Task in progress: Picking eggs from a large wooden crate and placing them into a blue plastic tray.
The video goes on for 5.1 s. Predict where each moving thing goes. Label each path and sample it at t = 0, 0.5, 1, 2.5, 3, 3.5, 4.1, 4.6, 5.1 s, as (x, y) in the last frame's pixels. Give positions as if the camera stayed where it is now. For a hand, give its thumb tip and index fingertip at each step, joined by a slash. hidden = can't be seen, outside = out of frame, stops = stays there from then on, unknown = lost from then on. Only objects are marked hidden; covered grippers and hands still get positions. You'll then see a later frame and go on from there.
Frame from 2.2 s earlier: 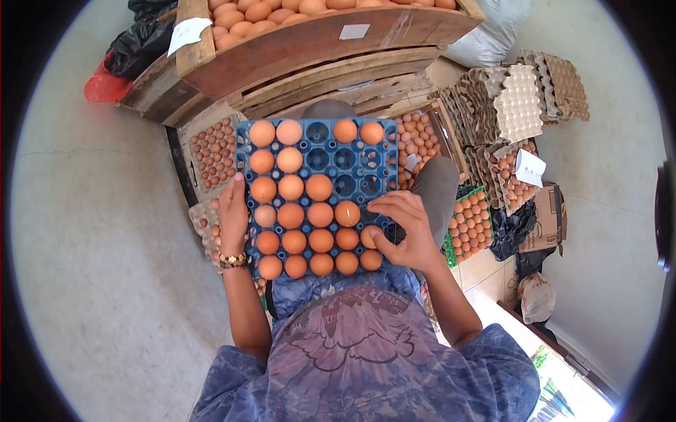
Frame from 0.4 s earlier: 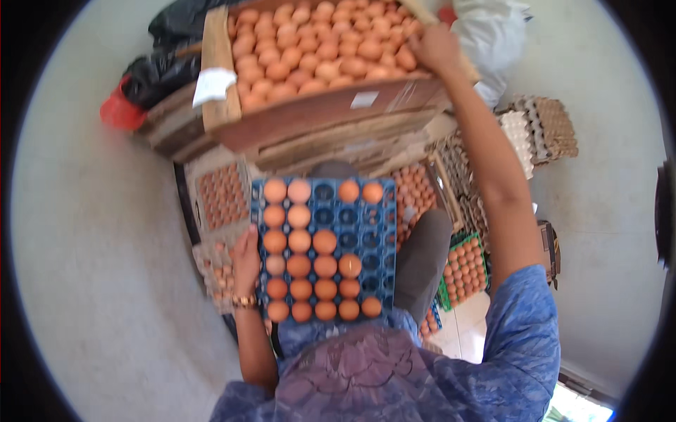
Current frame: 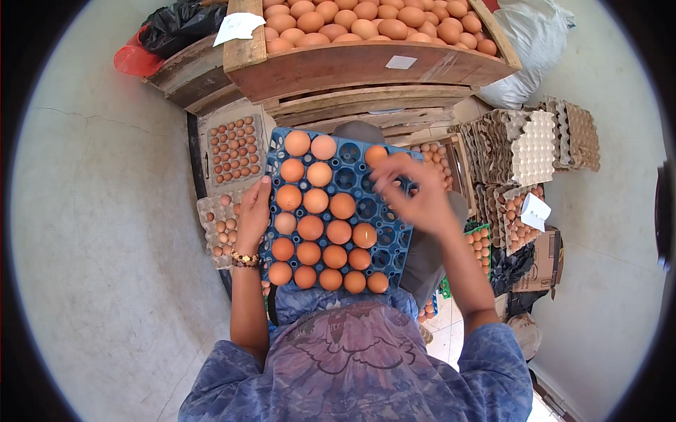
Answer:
brown egg: (342, 206) (341, 203) (462, 132) hidden hidden hidden hidden hidden hidden
brown egg: (338, 232) (338, 232) (338, 232) (338, 232) (339, 232) (369, 217) (470, 81) outside outside
left hand: (266, 177)/(276, 182) (264, 177)/(274, 183) (263, 180)/(267, 194) (268, 182)/(277, 191) (266, 177)/(271, 196) (264, 178)/(273, 190) (268, 178)/(277, 189) (271, 182)/(275, 199) (272, 177)/(275, 197)
right hand: (388, 175)/(386, 162) (354, 212)/(343, 186) (475, 114)/(459, 108) outside (357, 244)/(348, 223) (381, 226)/(364, 200) (477, 61)/(464, 55) outside outside

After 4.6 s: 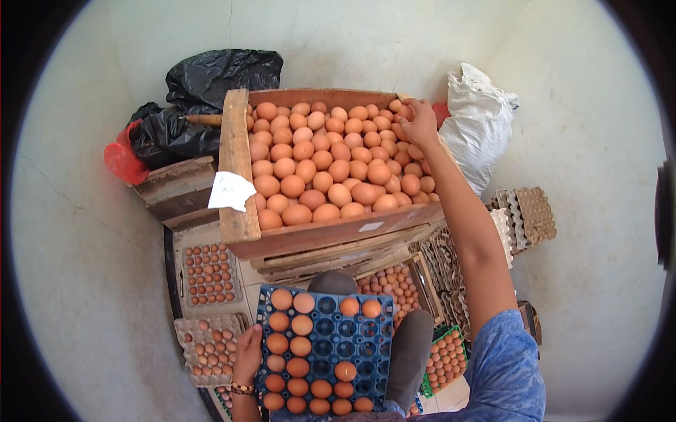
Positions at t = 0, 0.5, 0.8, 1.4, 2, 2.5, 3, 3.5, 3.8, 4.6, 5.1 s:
brown egg: (321, 388) (321, 388) (321, 388) (321, 388) (321, 388) (335, 386) (403, 259) (400, 110) (387, 101) hidden hidden
right hand: (402, 118)/(406, 102) (399, 117)/(402, 110) (415, 146)/(413, 126) (356, 380)/(350, 362) (353, 398)/(347, 384) (347, 394)/(340, 378) (418, 260)/(408, 238) (393, 117)/(406, 98) (382, 109)/(395, 98) (413, 162)/(415, 149) (383, 364)/(383, 361)

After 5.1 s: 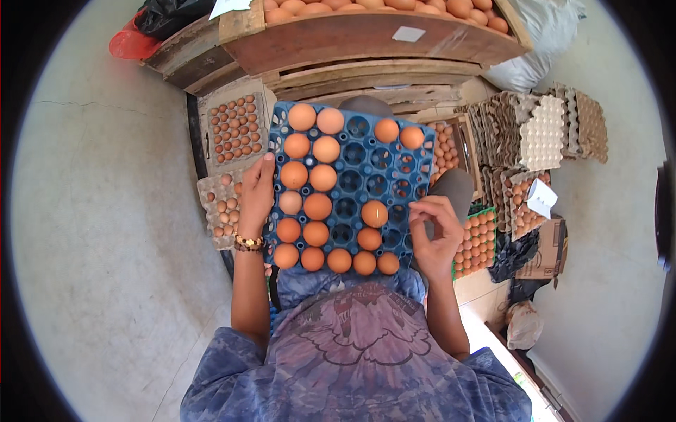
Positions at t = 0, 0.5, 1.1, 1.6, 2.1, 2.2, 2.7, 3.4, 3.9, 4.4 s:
brown egg: (388, 264) (388, 260) (418, 241) (406, 158) stops
left hand: (269, 155)/(275, 169) (260, 154)/(265, 172) (259, 156)/(266, 156) (261, 155)/(268, 163) (262, 153)/(266, 172) stops
right hand: (414, 214)/(415, 208) (393, 271)/(392, 249) (433, 240)/(414, 220) (403, 172)/(417, 152) (375, 226)/(371, 203) (373, 224)/(375, 199) (373, 220)/(380, 195) (451, 199)/(429, 167) (433, 197)/(420, 167) (429, 207)/(428, 195)

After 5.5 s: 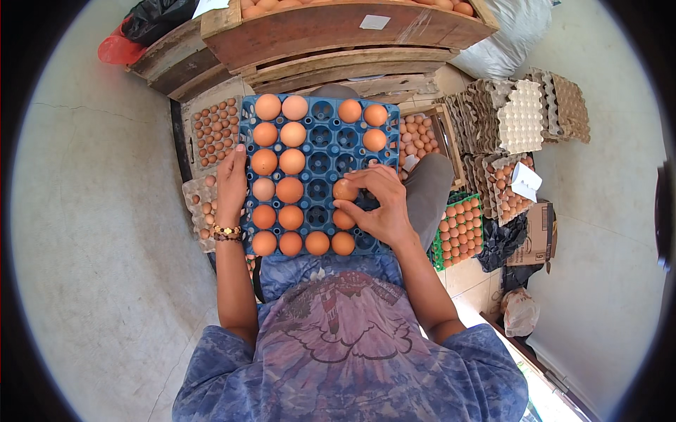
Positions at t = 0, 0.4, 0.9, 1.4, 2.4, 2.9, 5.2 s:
brown egg with white mark: (344, 190) (344, 191) (344, 192) (344, 192) (344, 192) (344, 192) outside
right hand: (341, 204)/(347, 181) (348, 199)/(364, 170) (422, 182)/(406, 165) (407, 180)/(392, 169) (417, 178)/(396, 166) (404, 186)/(394, 172) outside

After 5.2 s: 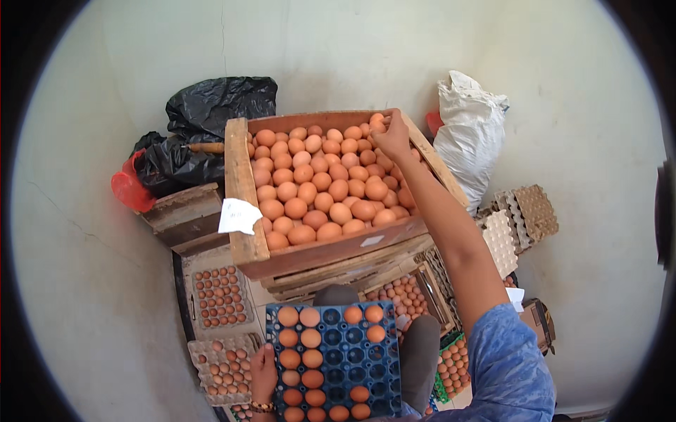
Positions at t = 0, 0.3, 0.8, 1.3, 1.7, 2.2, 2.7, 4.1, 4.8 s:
brown egg with white mark: (378, 128) (339, 123) (334, 125) hidden hidden hidden hidden hidden (335, 126)
brown egg: (359, 395) (359, 395) (359, 395) (359, 395) (359, 395) (358, 392) (349, 334) stops
brown egg: (338, 414) (338, 414) (338, 414) (338, 414) (338, 414) (338, 414) (338, 414) (378, 363) (411, 308)
right hand: (373, 127)/(387, 111) (339, 129)/(338, 109) (338, 131)/(338, 110) (364, 169)/(367, 165) (370, 390)/(362, 380) (367, 398)/(360, 384) (360, 342)/(365, 336) (390, 362)/(366, 349) (414, 292)/(398, 296)

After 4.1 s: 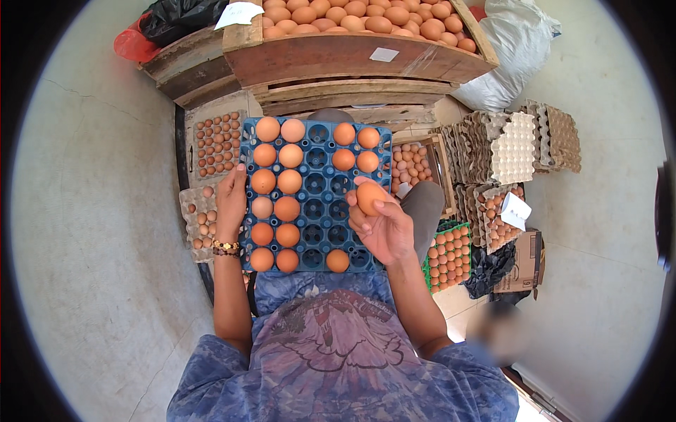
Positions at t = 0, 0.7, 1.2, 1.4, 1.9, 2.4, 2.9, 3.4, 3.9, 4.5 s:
brown egg: (371, 198) (423, 128) outside outside outside hidden hidden hidden hidden hidden
brown egg: (337, 261) (337, 261) (337, 261) (337, 261) (337, 261) (337, 261) (337, 259) (347, 247) (437, 45) outside
left hand: (241, 165)/(248, 177) (247, 167)/(249, 186) (249, 171)/(250, 190) (248, 173)/(248, 193) (248, 172)/(248, 192) (240, 176)/(244, 192) (241, 163)/(248, 179) (241, 164)/(246, 180) (244, 169)/(246, 188) (247, 172)/(249, 192)
right hand: (385, 199)/(360, 177) (430, 109)/(410, 112) outside outside outside (430, 20)/(430, 29) (351, 269)/(337, 244) (351, 262)/(348, 230) (437, 39)/(437, 24) outside

